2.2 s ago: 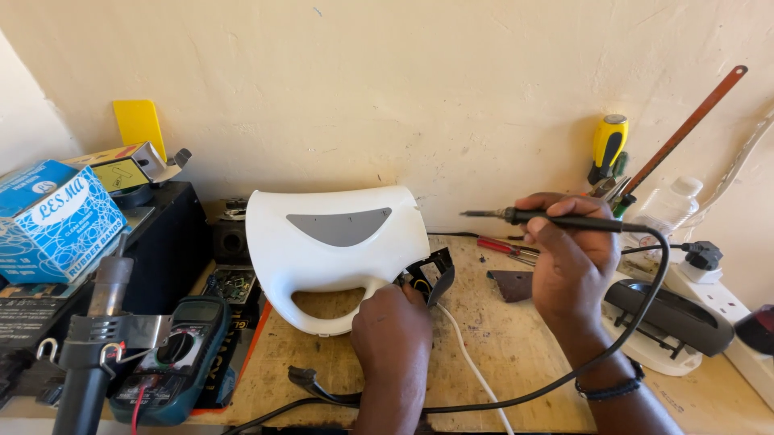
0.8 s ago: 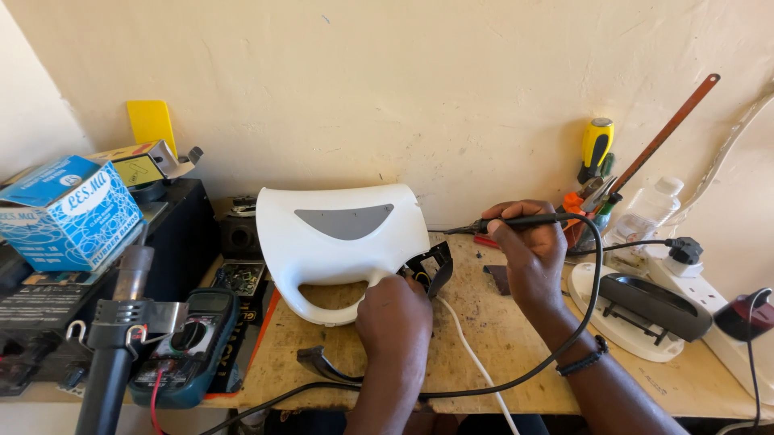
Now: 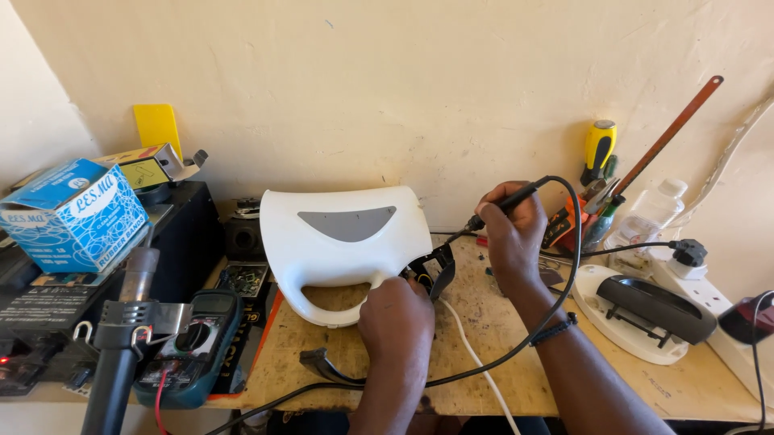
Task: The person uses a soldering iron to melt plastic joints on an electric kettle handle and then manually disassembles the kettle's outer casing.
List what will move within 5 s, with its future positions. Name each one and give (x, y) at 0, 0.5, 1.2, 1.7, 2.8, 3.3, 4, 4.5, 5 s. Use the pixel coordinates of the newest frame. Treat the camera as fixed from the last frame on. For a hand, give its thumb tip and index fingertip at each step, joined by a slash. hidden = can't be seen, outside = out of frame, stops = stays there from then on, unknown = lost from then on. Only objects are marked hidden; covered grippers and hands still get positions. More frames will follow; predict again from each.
black soldering iron: (491, 213) (504, 204) (506, 205) (501, 207) (494, 211) (498, 208) (498, 207) (538, 200) (541, 198)
white electric kettle body: (343, 245) (343, 245) (343, 245) (343, 245) (343, 245) (343, 245) (349, 247) (389, 246) (406, 246)
curved black handle cover: (437, 277) (437, 275) (437, 274) (438, 274) (438, 276) (413, 319) (413, 319) (429, 329) (441, 336)
left hand: (411, 283)/(410, 307) (412, 283)/(411, 307) (411, 284)/(411, 308) (411, 284)/(412, 309) (413, 283)/(412, 309) (402, 248)/(388, 263) (316, 190)/(309, 190) (360, 187)/(353, 190) (379, 187)/(366, 190)
right hand: (481, 208)/(486, 201) (495, 200)/(505, 195) (498, 200)/(506, 194) (494, 203)/(499, 197) (487, 207)/(494, 199) (491, 204)/(497, 197) (490, 204)/(497, 198) (530, 188)/(540, 187) (536, 187)/(545, 185)

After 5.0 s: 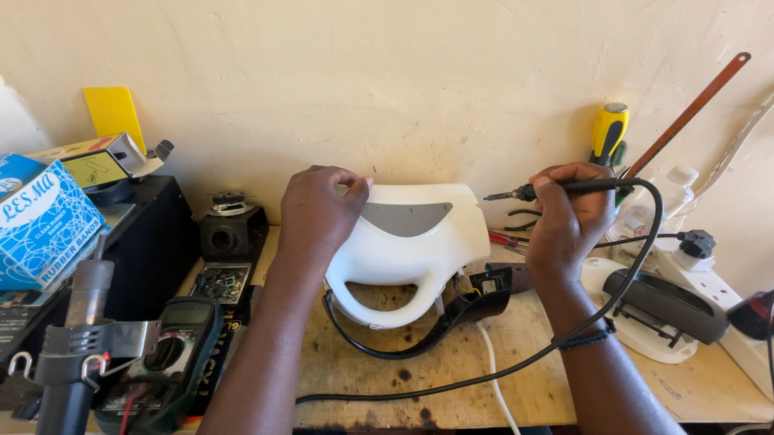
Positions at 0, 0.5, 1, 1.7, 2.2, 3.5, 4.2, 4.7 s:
black soldering iron: (550, 191) (548, 189) (475, 100) (198, 210) (197, 242) hidden hidden (206, 262)
left hand: (369, 179)/(354, 182) (369, 183)/(365, 191) (368, 179)/(360, 187) (273, 281)/(288, 281) (305, 327)/(316, 326) (237, 238)/(246, 256) (286, 208)/(293, 216) (376, 178)/(369, 172)
right hand: (544, 178)/(555, 176) (542, 178)/(554, 174) (449, 91)/(467, 81) (169, 227)/(177, 231) (192, 247)/(179, 242) (243, 328)/(225, 325) (344, 205)/(328, 198) (483, 196)/(478, 186)

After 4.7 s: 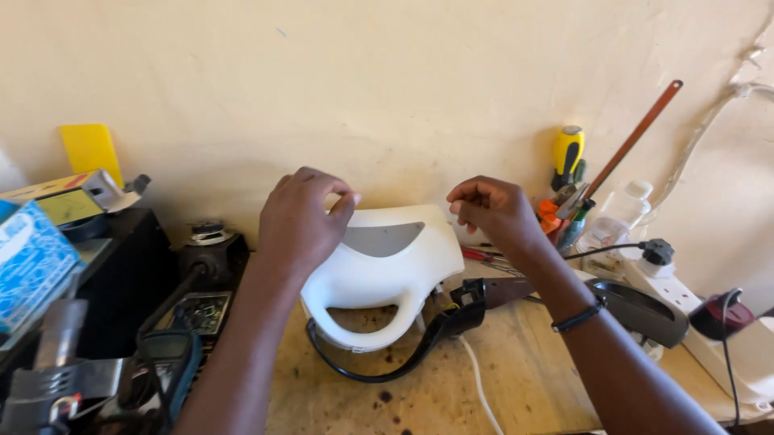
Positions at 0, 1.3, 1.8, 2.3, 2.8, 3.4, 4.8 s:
left hand: (353, 198)/(346, 192) (414, 216)/(378, 208) (415, 215)/(377, 207) (415, 217)/(378, 207) (415, 217)/(377, 208) (416, 218)/(378, 209) (421, 221)/(380, 217)
right hand: (457, 210)/(452, 201) (464, 309)/(439, 300) (461, 309)/(438, 305) (457, 297)/(436, 297) (468, 307)/(442, 297) (458, 305)/(434, 296) (461, 228)/(457, 237)

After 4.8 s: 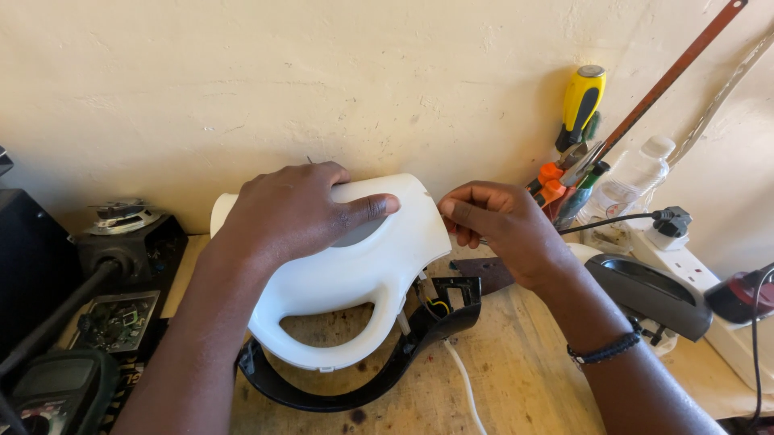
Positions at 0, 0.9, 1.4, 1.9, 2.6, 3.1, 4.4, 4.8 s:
white electric kettle body: (340, 262) (336, 261) (335, 261) (338, 262) (342, 250) (325, 223) (391, 258) (395, 273)
curved black handle cover: (399, 360) (399, 360) (399, 360) (399, 360) (413, 361) (378, 344) (497, 279) (496, 294)
black kettle lid: (651, 295) (651, 295) (651, 295) (651, 295) (651, 295) (651, 295) (648, 254) outside
left hand: (394, 201)/(343, 193) (382, 191)/(346, 184) (380, 189)/(343, 176) (341, 159)/(338, 160) (175, 173)/(256, 180) (427, 172)/(308, 216) (541, 133)/(432, 187) outside/(469, 45)
right hand: (446, 206)/(441, 217) (435, 208)/(422, 214) (436, 207)/(422, 207) (411, 270)/(412, 180) (437, 230)/(426, 177) (421, 224)/(397, 221) (585, 279)/(609, 224) (558, 22)/outside

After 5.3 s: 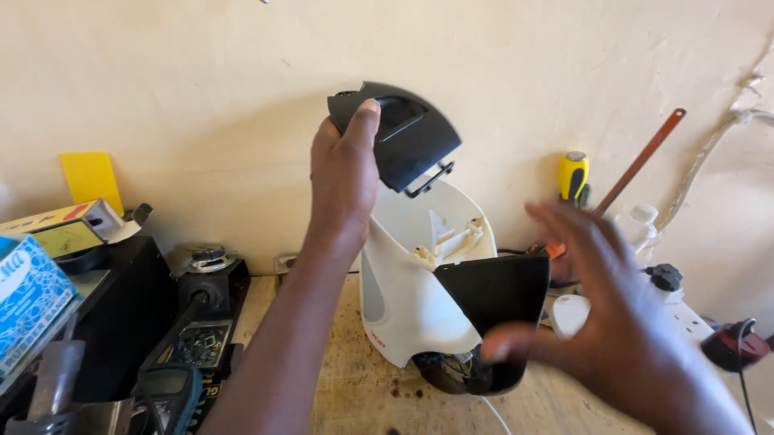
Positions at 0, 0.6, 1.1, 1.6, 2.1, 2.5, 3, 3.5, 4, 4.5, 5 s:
curved black handle cover: (498, 308) (515, 262) (521, 244) (521, 232) (524, 234) (523, 234) (525, 233) (518, 235) (508, 247) (500, 251) (497, 251)
black kettle lid: (397, 135) (408, 171) (421, 183) (425, 184) (426, 187) (427, 191) (436, 187) (425, 198) stops
left hand: (370, 107)/(382, 124) (378, 151)/(384, 176) (379, 199)/(392, 193) (379, 201)/(396, 204) (396, 186)/(400, 194) (396, 191)/(339, 161) (403, 185)/(385, 132) (393, 191)/(374, 157) (394, 191)/(375, 158) (386, 180)/(372, 161) (384, 183)/(374, 162)
right hand: (491, 354)/(532, 206) (502, 270)/(492, 181) (508, 258)/(499, 189) (506, 251)/(508, 181) (510, 255)/(511, 188) (509, 255)/(510, 189) (512, 256)/(512, 191) (506, 258)/(504, 200) (494, 272)/(495, 218) (489, 283)/(483, 228) (482, 280)/(482, 226)

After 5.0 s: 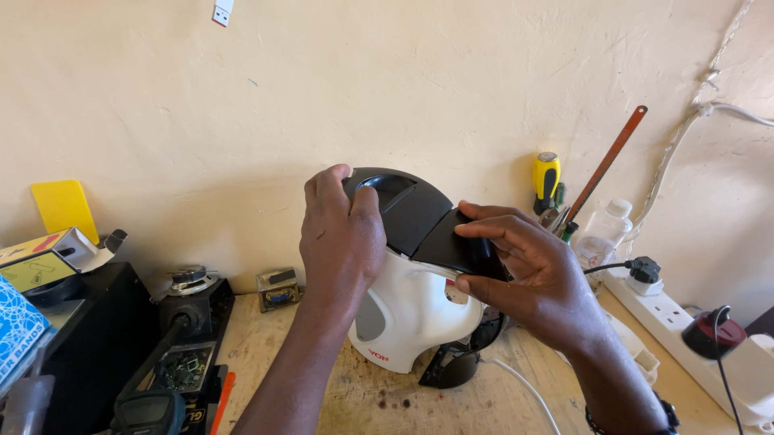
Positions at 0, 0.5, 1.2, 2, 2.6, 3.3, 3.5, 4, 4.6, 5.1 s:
curved black handle cover: (472, 254) (470, 258) (477, 250) (478, 252) (470, 249) (471, 257) (464, 253) (475, 247) (456, 240) (464, 248)
black kettle lid: (398, 208) (404, 207) (398, 205) (401, 197) (398, 195) (413, 182) (413, 174) (431, 169) (405, 165) (407, 178)
left hand: (357, 192)/(349, 172) (383, 160)/(348, 170) (375, 158)/(351, 160) (360, 157)/(375, 165) (348, 162)/(355, 161) (398, 154)/(406, 147) (455, 195)/(434, 194) (451, 271)/(448, 208) (426, 273)/(430, 210) (449, 288)/(417, 245)
right hand: (459, 283)/(456, 230) (457, 283)/(453, 240) (476, 283)/(480, 237) (475, 286)/(480, 241) (463, 276)/(470, 240) (461, 287)/(469, 249) (468, 281)/(475, 246) (448, 280)/(473, 212) (458, 273)/(461, 208) (464, 286)/(463, 217)

